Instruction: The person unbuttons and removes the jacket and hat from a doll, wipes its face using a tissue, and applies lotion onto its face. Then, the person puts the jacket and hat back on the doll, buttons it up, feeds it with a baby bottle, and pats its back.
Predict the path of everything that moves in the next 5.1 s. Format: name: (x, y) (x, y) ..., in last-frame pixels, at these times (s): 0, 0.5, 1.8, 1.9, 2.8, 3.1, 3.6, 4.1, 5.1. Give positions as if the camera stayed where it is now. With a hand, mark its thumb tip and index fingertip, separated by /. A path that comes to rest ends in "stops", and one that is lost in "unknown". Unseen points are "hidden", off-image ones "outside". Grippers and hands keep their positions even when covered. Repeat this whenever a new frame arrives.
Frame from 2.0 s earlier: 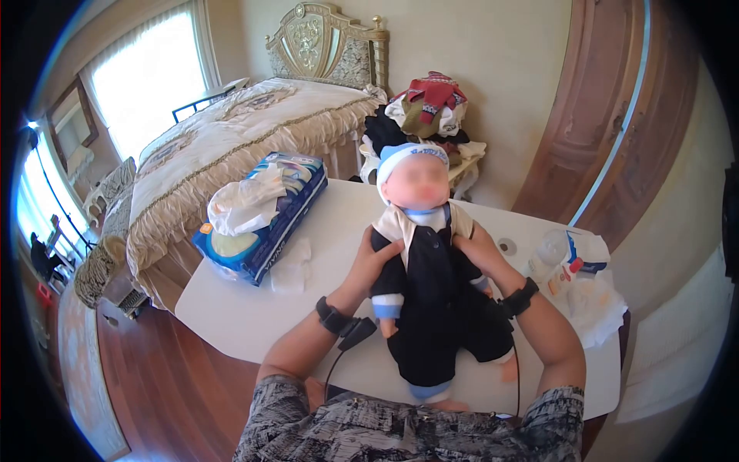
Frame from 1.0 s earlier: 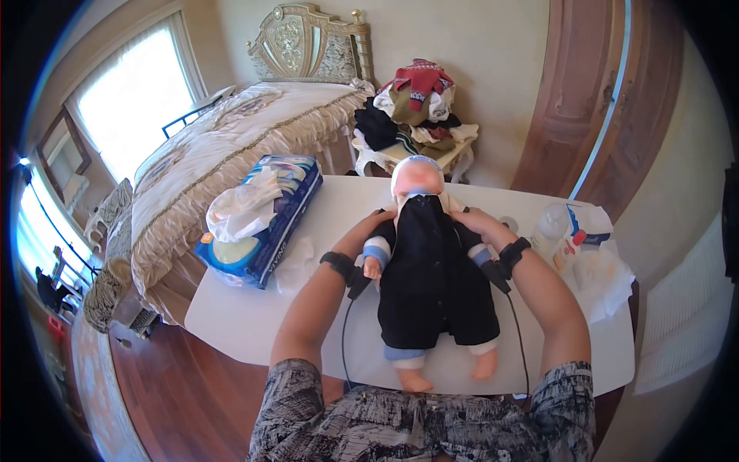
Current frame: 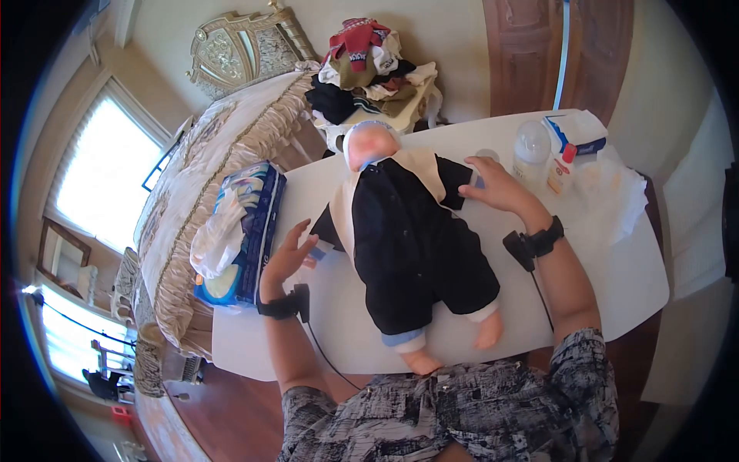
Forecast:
baby doll in black outfit: (402, 231) (405, 232) (372, 235) (373, 233) (364, 234) (364, 233) (361, 239) (360, 239) (353, 243)
left hand: (318, 238)/(311, 223) (384, 222)/(373, 197) (326, 201)/(323, 189) (321, 204)/(320, 191) (304, 213)/(307, 197) (306, 212)/(309, 198) (303, 212)/(309, 194) stops
right hand: (462, 190)/(469, 161) (463, 184)/(470, 168) (368, 195)/(361, 176) (382, 191)/(376, 172) (397, 210)/(386, 191) (389, 214)/(381, 189) (365, 232)/(363, 194) (384, 223)/(390, 184) (413, 213)/(405, 188)

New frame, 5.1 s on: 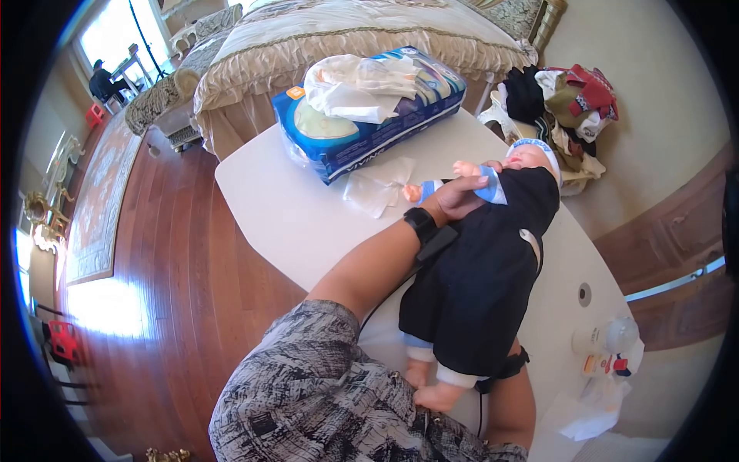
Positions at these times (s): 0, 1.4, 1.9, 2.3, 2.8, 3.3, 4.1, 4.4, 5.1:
baby doll in black outfit: (490, 254) (502, 255) (511, 256) (490, 247) (501, 254) (499, 251) (481, 268) (496, 268) (509, 287)
left hand: (486, 178)/(501, 168) (481, 181)/(494, 166) (486, 178)/(501, 169) (480, 176)/(491, 165) (476, 174)/(492, 163) (489, 180)/(508, 167) (478, 167)/(498, 160) (505, 190)/(513, 183) (539, 285)/(569, 266)
right hand: (546, 290)/(552, 260) (525, 282)/(546, 248) (532, 294)/(557, 257) (537, 291)/(562, 258) (526, 281)/(550, 251) (532, 283)/(558, 256) (527, 280)/(528, 246) (580, 268)/(562, 237) (532, 304)/(549, 285)

